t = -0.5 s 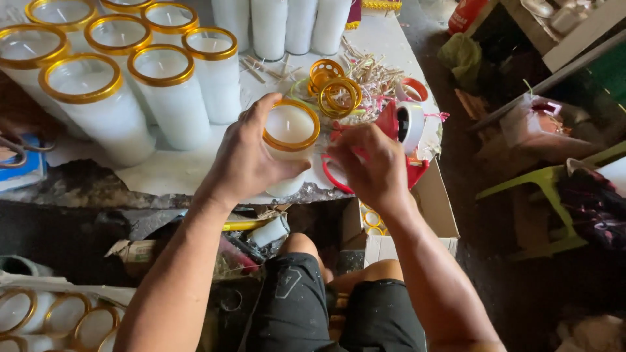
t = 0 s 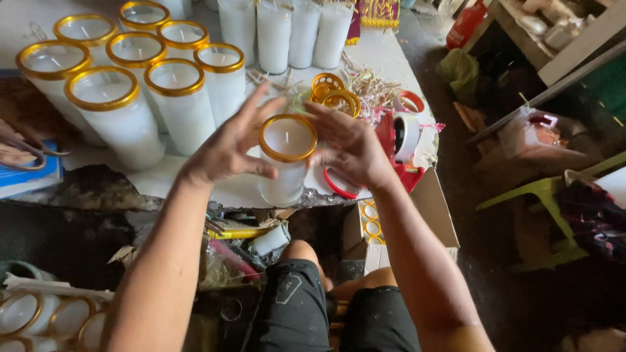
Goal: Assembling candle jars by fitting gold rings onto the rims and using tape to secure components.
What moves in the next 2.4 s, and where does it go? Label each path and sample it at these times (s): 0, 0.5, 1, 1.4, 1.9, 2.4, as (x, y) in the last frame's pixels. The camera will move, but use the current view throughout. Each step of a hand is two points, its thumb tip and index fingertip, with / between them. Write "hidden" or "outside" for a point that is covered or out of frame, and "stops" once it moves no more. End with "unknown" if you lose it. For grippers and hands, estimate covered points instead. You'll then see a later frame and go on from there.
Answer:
left hand: (275, 178)/(266, 90) (303, 189)/(284, 134) (263, 121)/(264, 94) (281, 109)/(280, 92) (319, 159)/(280, 108) (287, 163)/(269, 124)
right hand: (305, 163)/(304, 107) (324, 116)/(313, 101) (321, 133)/(318, 107) (298, 149)/(313, 105) (317, 109)/(309, 107) (353, 153)/(347, 140)

